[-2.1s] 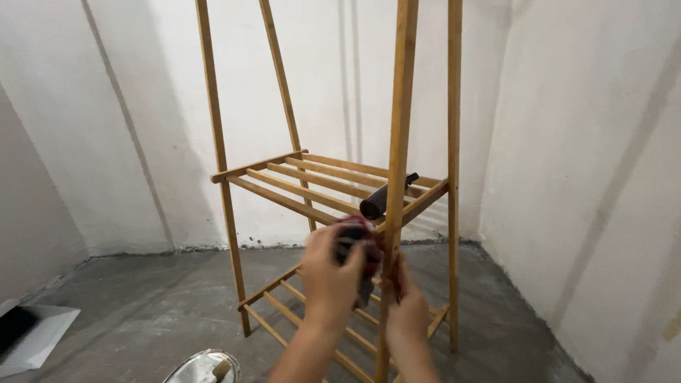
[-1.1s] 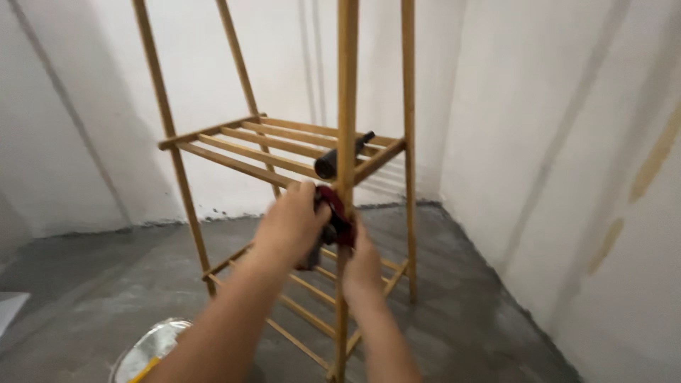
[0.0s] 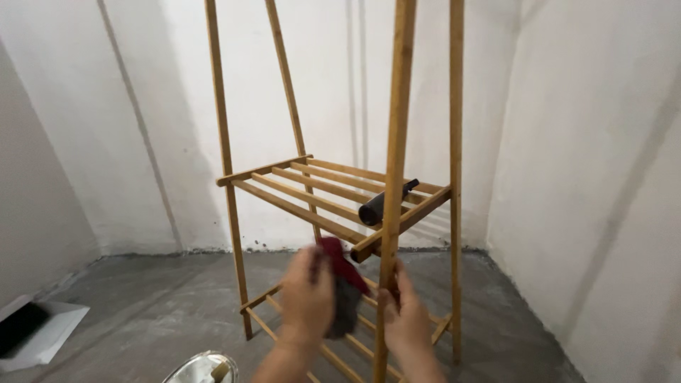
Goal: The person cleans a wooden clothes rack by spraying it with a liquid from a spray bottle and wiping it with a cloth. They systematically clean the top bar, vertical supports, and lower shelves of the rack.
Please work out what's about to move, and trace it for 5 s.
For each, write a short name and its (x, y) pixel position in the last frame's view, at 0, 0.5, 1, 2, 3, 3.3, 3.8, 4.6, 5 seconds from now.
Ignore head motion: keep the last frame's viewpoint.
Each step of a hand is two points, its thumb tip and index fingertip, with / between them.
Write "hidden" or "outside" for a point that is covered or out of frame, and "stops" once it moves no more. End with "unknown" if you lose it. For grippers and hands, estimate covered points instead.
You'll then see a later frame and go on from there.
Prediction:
dark red and grey cloth: (340, 285) (353, 268) (351, 271) (362, 245) (357, 317) (393, 287) (386, 370) outside (372, 362)
left hand: (327, 254)/(325, 247) (372, 249)/(368, 239) (367, 247)/(365, 234) (377, 232)/(371, 224) (342, 287)/(338, 277) (387, 278)/(376, 268) (380, 366)/(373, 349) outside (365, 354)/(360, 337)
right hand: (384, 289)/(398, 259) (378, 291)/(392, 263) (378, 287)/(391, 260) (380, 283)/(392, 256) (391, 288)/(387, 269) (419, 275)/(389, 274) (407, 288)/(384, 292) (389, 332)/(376, 346) (389, 329)/(378, 338)

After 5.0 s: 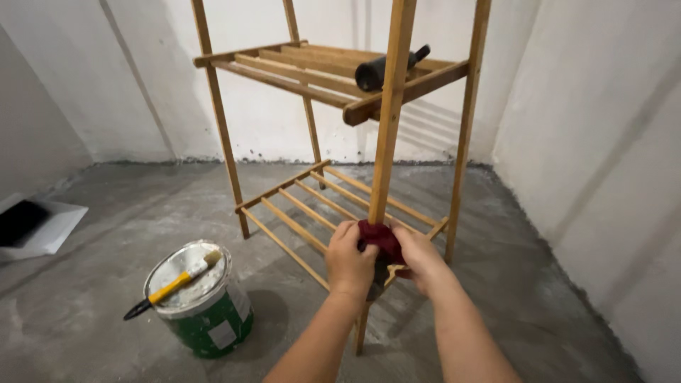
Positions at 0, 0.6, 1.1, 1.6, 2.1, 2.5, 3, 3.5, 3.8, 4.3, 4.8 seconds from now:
dark red and grey cloth: (379, 250) (362, 294) (378, 216) (372, 274) (372, 268) (365, 301) (371, 308) (395, 334) (403, 330) (378, 346) (372, 357)
left hand: (373, 243)/(368, 228) (360, 278)/(356, 266) (368, 231)/(370, 225) (360, 291)/(365, 269) (360, 283)/(373, 256) (355, 301)/(360, 303) (374, 298)/(369, 287) (411, 275)/(400, 269) (409, 284)/(394, 277) (402, 284)/(390, 286) (402, 285)/(392, 284)
right hand: (396, 223)/(384, 233) (365, 286)/(368, 266) (394, 198)/(397, 182) (372, 270)/(388, 252) (377, 258)/(379, 254) (355, 291)/(392, 269) (373, 296)/(372, 293) (394, 329)/(395, 317) (419, 312)/(414, 311) (381, 350)/(385, 332) (369, 358)/(389, 334)

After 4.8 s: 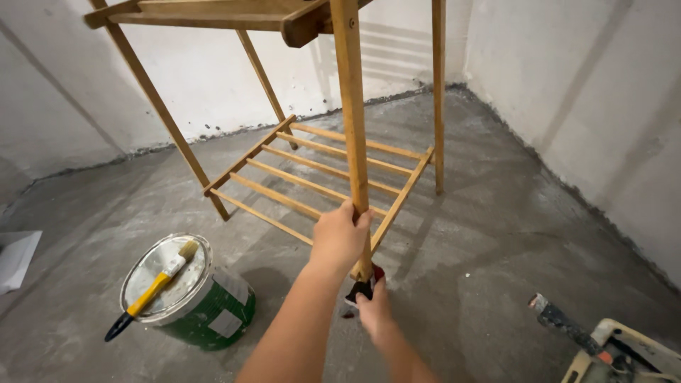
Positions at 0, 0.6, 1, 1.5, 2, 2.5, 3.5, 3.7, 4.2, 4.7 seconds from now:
dark red and grey cloth: (362, 290) (362, 289) (369, 247) (365, 171) (364, 210) (358, 71) (357, 234) (365, 258) (368, 222) (370, 187)
left hand: (369, 212)/(359, 214) (367, 212)/(357, 212) (367, 219)/(359, 218) (339, 190)/(331, 199) (325, 154)/(330, 173) (318, 41)/(323, 69) (356, 167)/(353, 176) (374, 215)/(350, 208) (356, 226)/(352, 228) (351, 230)/(348, 233)
right hand: (359, 292)/(375, 264) (358, 293)/(381, 276) (351, 262)/(371, 237) (353, 171)/(388, 124) (361, 202)/(375, 180) (337, 44)/(336, 25) (333, 239)/(339, 212) (350, 260)/(349, 232) (355, 218)/(379, 211) (377, 172)/(404, 164)

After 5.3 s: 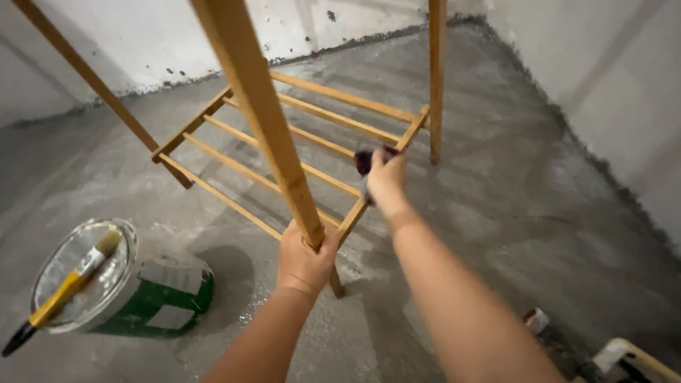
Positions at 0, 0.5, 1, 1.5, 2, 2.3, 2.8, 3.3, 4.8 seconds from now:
dark red and grey cloth: (370, 165) (364, 188) (386, 128) (357, 205) (371, 194) (247, 235) (262, 181) (345, 258) (277, 219)
left hand: (330, 230)/(320, 234) (329, 240)/(321, 249) (317, 247)/(307, 257) (354, 230)/(334, 225) (317, 209)/(335, 241) (260, 169)/(298, 201) (247, 141)/(262, 135) (338, 225)/(358, 223) (228, 197)/(254, 200)
right hand: (378, 150)/(389, 151) (368, 178)/(397, 164) (396, 110)/(408, 127) (353, 208)/(365, 203) (365, 216)/(385, 181) (268, 270)/(237, 257) (346, 101)/(381, 97) (360, 133)/(365, 121) (306, 245)/(343, 212)

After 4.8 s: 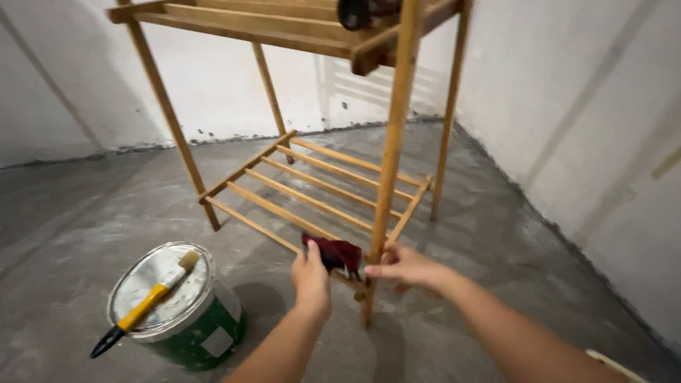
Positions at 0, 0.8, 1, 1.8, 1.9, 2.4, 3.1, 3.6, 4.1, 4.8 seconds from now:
dark red and grey cloth: (334, 255) (301, 277) (344, 290) (346, 271) (345, 266) (343, 266) (337, 299) (352, 301) stops
left hand: (307, 239)/(317, 243) (280, 264)/(292, 268) (324, 278)/(337, 277) (342, 263)/(348, 275) (336, 256)/(342, 269) (347, 268)/(347, 275) (333, 289)/(322, 302) (355, 284)/(355, 294) (357, 284)/(353, 297) (354, 292)/(354, 294)
right hand: (366, 267)/(377, 253) (357, 293)/(373, 298) (350, 282)/(369, 290) (360, 272)/(371, 273) stops

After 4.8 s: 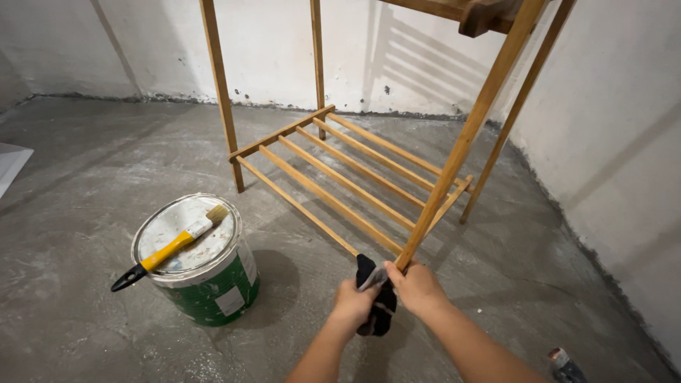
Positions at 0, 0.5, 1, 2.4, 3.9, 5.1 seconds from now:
dark red and grey cloth: (375, 295) (372, 295) (360, 267) (347, 254) (319, 218) (274, 205)
left hand: (378, 285)/(376, 288) (370, 281)/(369, 288) (374, 257)/(364, 256) (360, 255)/(372, 262) (312, 203)/(307, 215) (299, 185)/(286, 203)
right hand: (388, 263)/(397, 270) (386, 261)/(393, 272) (368, 285)/(385, 289) (346, 234)/(369, 214) (364, 233)/(384, 217) (306, 213)/(312, 196)

